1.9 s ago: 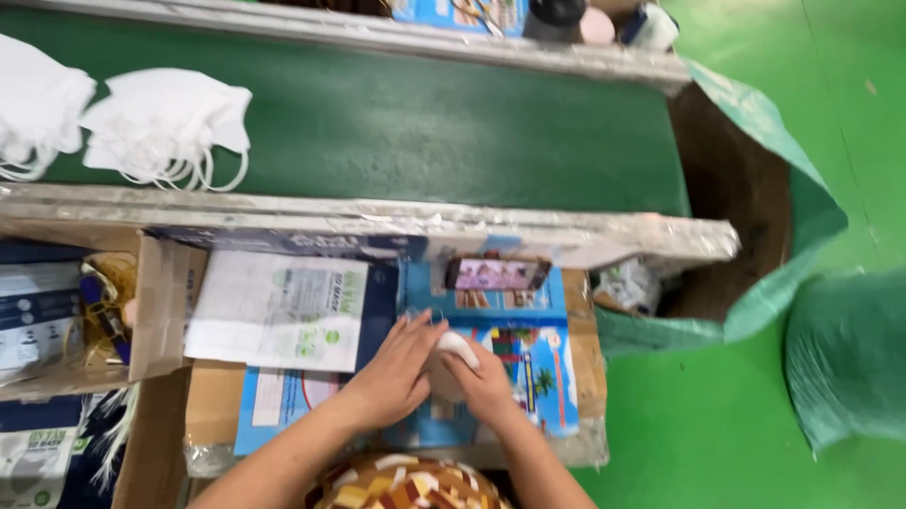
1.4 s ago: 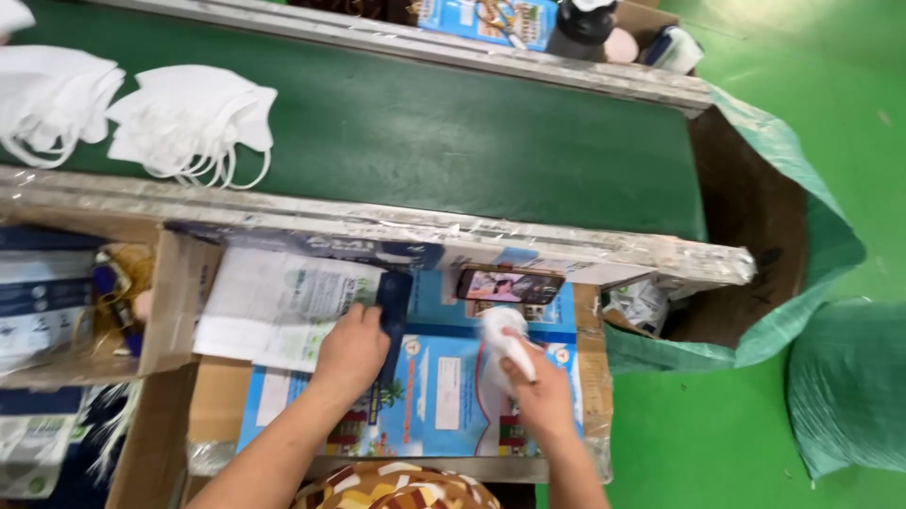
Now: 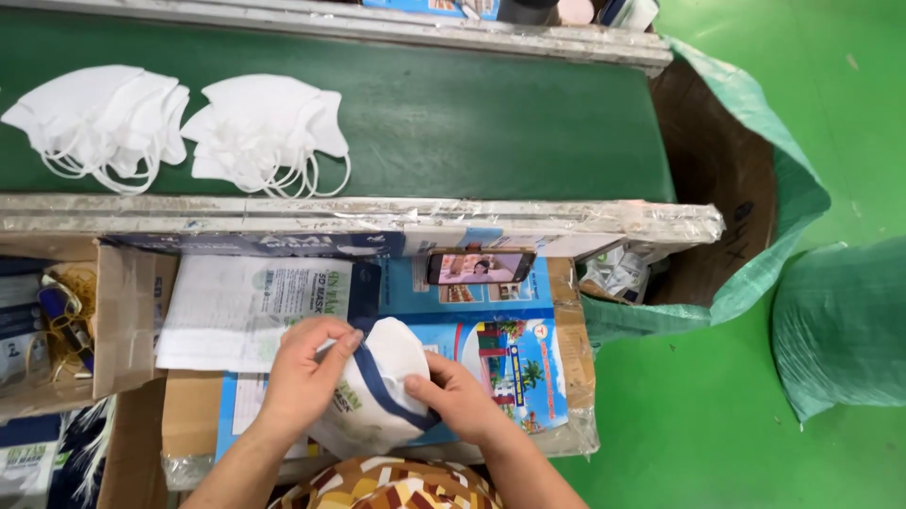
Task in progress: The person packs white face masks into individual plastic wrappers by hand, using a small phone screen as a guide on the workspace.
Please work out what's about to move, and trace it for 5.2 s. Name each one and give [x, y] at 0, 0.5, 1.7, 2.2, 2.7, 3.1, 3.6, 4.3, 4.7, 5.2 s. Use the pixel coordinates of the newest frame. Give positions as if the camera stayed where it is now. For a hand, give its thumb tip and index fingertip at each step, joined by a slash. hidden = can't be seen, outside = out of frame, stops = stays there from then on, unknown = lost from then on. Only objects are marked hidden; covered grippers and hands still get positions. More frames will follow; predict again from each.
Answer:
stack of white face masks: [269, 129] [269, 129] [373, 230] [424, 346] [430, 360] [435, 366] [473, 354] [434, 359] [422, 366] [419, 355]
white and navy mask pouch: [362, 406] [369, 413] [617, 111] stops
white and navy mask pouch: [266, 311] [266, 311] [266, 311] [266, 311] [266, 311] [266, 311] [261, 314] [277, 314] [270, 322] [342, 348]
left hand: [363, 345]/[359, 346] [382, 373]/[380, 359] [348, 246]/[351, 209] [399, 401]/[397, 313] [408, 379]/[427, 329] [407, 382]/[427, 344] [369, 332]/[354, 300] [357, 323]/[355, 299] [354, 316]/[341, 314] [393, 369]/[380, 373]
right hand: [405, 393]/[394, 370] [399, 385]/[398, 364] [459, 353]/[463, 304] [427, 377]/[442, 330] [409, 386]/[422, 344] [420, 378]/[426, 352] [487, 364]/[488, 340] [452, 382]/[438, 349] [438, 385]/[427, 363] [409, 359]/[412, 350]

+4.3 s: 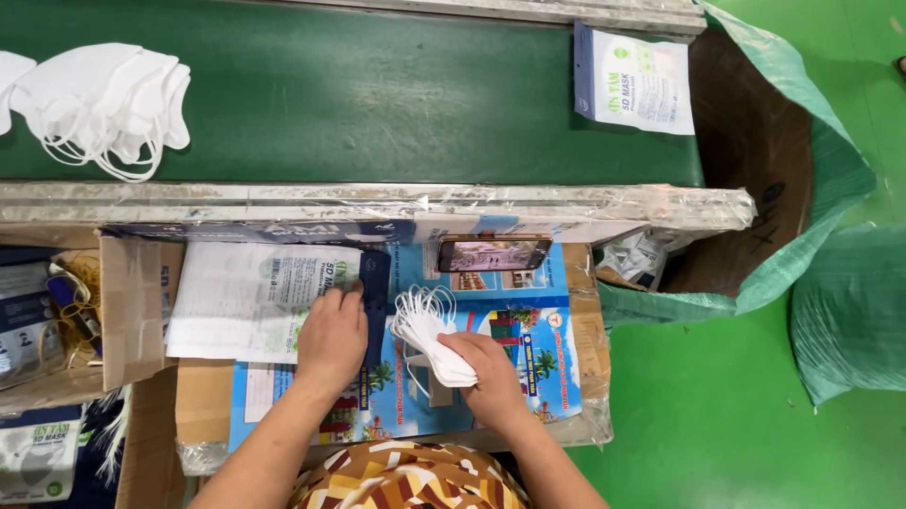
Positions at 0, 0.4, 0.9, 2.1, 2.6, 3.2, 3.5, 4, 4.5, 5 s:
stack of white face masks: [103, 102] [103, 102] [103, 102] [103, 102] [103, 102] [103, 102] [276, 98] [336, 243] [425, 357] [441, 352]
white and navy mask pouch: [278, 301] [271, 309] [341, 339] [380, 409] [401, 397] [405, 325] [616, 103] stops
left hand: [362, 310]/[360, 285] [360, 303]/[347, 300] [398, 358]/[385, 361] [382, 360]/[379, 348] [387, 370]/[387, 356] [351, 291]/[344, 263] [343, 146]/[278, 64] [312, 274]/[315, 243] [397, 381]/[409, 303] [416, 367]/[433, 313]
right hand: [458, 372]/[444, 338] [443, 374]/[433, 352] [415, 348]/[418, 338] [405, 375]/[405, 346] [402, 375]/[396, 349] [476, 335]/[468, 328] [447, 336]/[451, 318] [450, 344]/[456, 295] [431, 374]/[445, 320] [418, 365]/[426, 334]

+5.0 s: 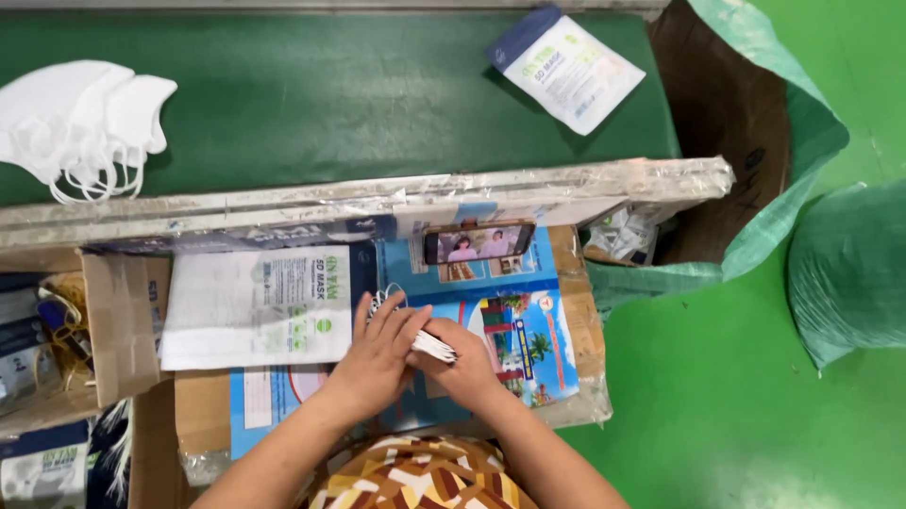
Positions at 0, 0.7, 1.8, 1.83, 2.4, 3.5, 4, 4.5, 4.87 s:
stack of white face masks: [429, 344] [451, 326] [408, 344] [407, 348] hidden hidden hidden hidden hidden
stack of white face masks: [82, 123] [82, 123] [82, 123] [82, 123] [82, 123] [82, 123] [252, 115] [279, 196] [403, 322]
white and navy mask pouch: [266, 307] [262, 311] [333, 336] [336, 336] [374, 398] [371, 387] [573, 122] hidden hidden
left hand: [411, 362]/[422, 307] [361, 311]/[353, 285] [379, 350]/[370, 342] [375, 346]/[366, 332] [365, 339]/[371, 339] [358, 355]/[364, 347] [312, 167]/[247, 91] [276, 228]/[277, 198] [365, 357]/[331, 282]
right hand: [412, 360]/[418, 329] [464, 339]/[466, 313] [392, 372]/[387, 364] [393, 373]/[387, 363] [402, 385]/[390, 365] [403, 378]/[415, 375] [445, 318]/[444, 293] [425, 346]/[418, 315] [434, 341]/[440, 309]

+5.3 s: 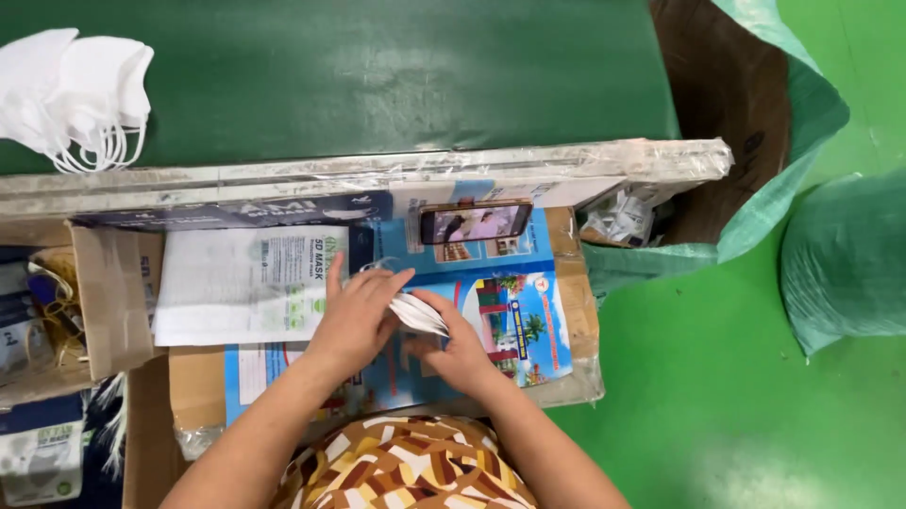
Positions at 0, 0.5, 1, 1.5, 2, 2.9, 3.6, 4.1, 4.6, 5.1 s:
stack of white face masks: [416, 312] [429, 332] [445, 319] [441, 376] [399, 340] hidden hidden hidden hidden hidden
stack of white face masks: [75, 92] [75, 92] [75, 92] [75, 92] [75, 92] [75, 92] [75, 92] [75, 92] [268, 73] [405, 295]
white and navy mask pouch: [260, 284] [260, 284] [254, 291] [256, 298] [315, 292] [370, 368] [382, 360] [535, 165] [639, 49] [639, 49]
left hand: [396, 334]/[410, 277] [371, 315]/[382, 281] [355, 294]/[345, 280] [351, 295]/[341, 300] [383, 342]/[372, 338] [395, 330]/[390, 328] [389, 341]/[388, 329] [321, 193]/[285, 142] [281, 110]/[274, 86] [375, 316]/[345, 240]
right hand: [412, 354]/[419, 299] [446, 358]/[433, 331] [464, 326]/[458, 296] [464, 371]/[450, 362] [405, 336]/[416, 316] [414, 375]/[401, 361] [410, 342]/[410, 337] [516, 269]/[507, 262] [449, 315]/[449, 300] [438, 318]/[443, 282]

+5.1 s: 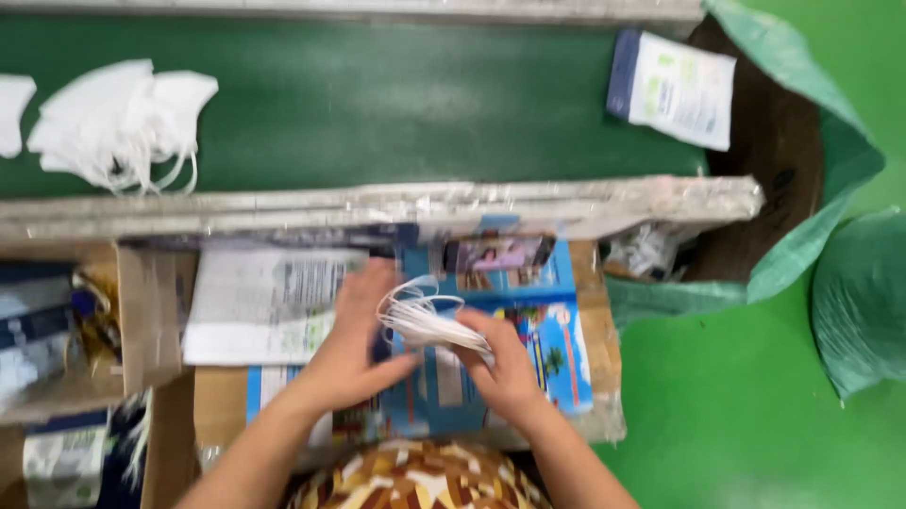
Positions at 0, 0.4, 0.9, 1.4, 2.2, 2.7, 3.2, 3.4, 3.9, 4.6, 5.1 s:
stack of white face masks: [432, 325] [436, 349] [640, 433] [432, 339] [436, 347] [419, 354] hidden hidden hidden hidden hidden
stack of white face masks: [122, 122] [122, 122] [122, 122] [122, 122] [122, 122] [122, 122] [122, 122] [122, 122] [122, 122] [281, 123] [316, 166]
white and navy mask pouch: [283, 305] [283, 305] [280, 309] [275, 314] [361, 348] [402, 396] [414, 394] [418, 406] [384, 426] [693, 129] [693, 129]
left hand: [396, 340]/[373, 263] [433, 356]/[439, 291] [384, 315]/[375, 286] [375, 314]/[365, 291] [407, 355]/[399, 355] [382, 332]/[378, 332] [373, 327]/[373, 327] [400, 367]/[400, 354] [404, 374]/[404, 363] [362, 156]/[296, 102] [312, 200]/[314, 195]
right hand: [456, 344]/[464, 308] [427, 377]/[451, 305] [513, 353]/[506, 347] [457, 359]/[459, 326] [419, 375]/[415, 362] [419, 382]/[413, 370] [418, 392]/[411, 355] [422, 400]/[421, 386] [426, 377]/[425, 372] [446, 354]/[448, 335] [458, 356]/[460, 328]

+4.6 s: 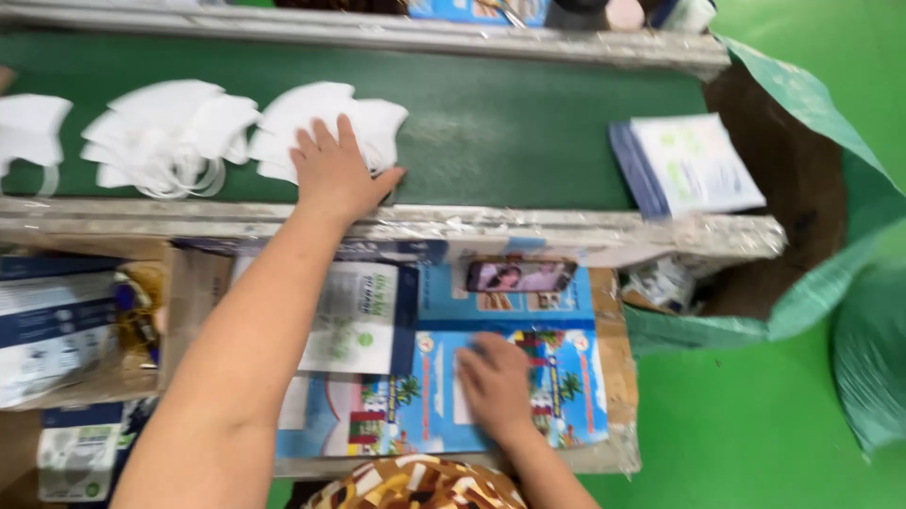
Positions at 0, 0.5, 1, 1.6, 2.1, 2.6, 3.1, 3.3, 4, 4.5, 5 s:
stack of white face masks: [328, 133] [352, 173] [462, 359] [464, 373] [480, 398] [507, 356] [441, 402] [469, 379] [437, 381] hidden hidden
white and navy mask pouch: [331, 315] [331, 315] [331, 315] [331, 315] [331, 315] [321, 315] [391, 332] [415, 343] [399, 422] [392, 422] [345, 418]
left hand: [400, 168]/[341, 114] [351, 207]/[352, 202] [425, 392]/[410, 307] [437, 388]/[457, 331] [404, 352]/[410, 311] [406, 338]/[402, 311] [420, 356]/[415, 351] [425, 382]/[416, 381] [415, 362]/[413, 358] [424, 383]/[419, 374] [421, 386]/[413, 371]
right hand: [467, 366]/[471, 347] [480, 368]/[483, 341] [476, 380]/[491, 347] [460, 395]/[484, 351] [496, 402]/[483, 378] [517, 371]/[524, 344] [457, 395]/[458, 372] [460, 371]/[464, 357] [451, 408]/[441, 394] [447, 387]/[451, 372] [443, 391]/[436, 378]

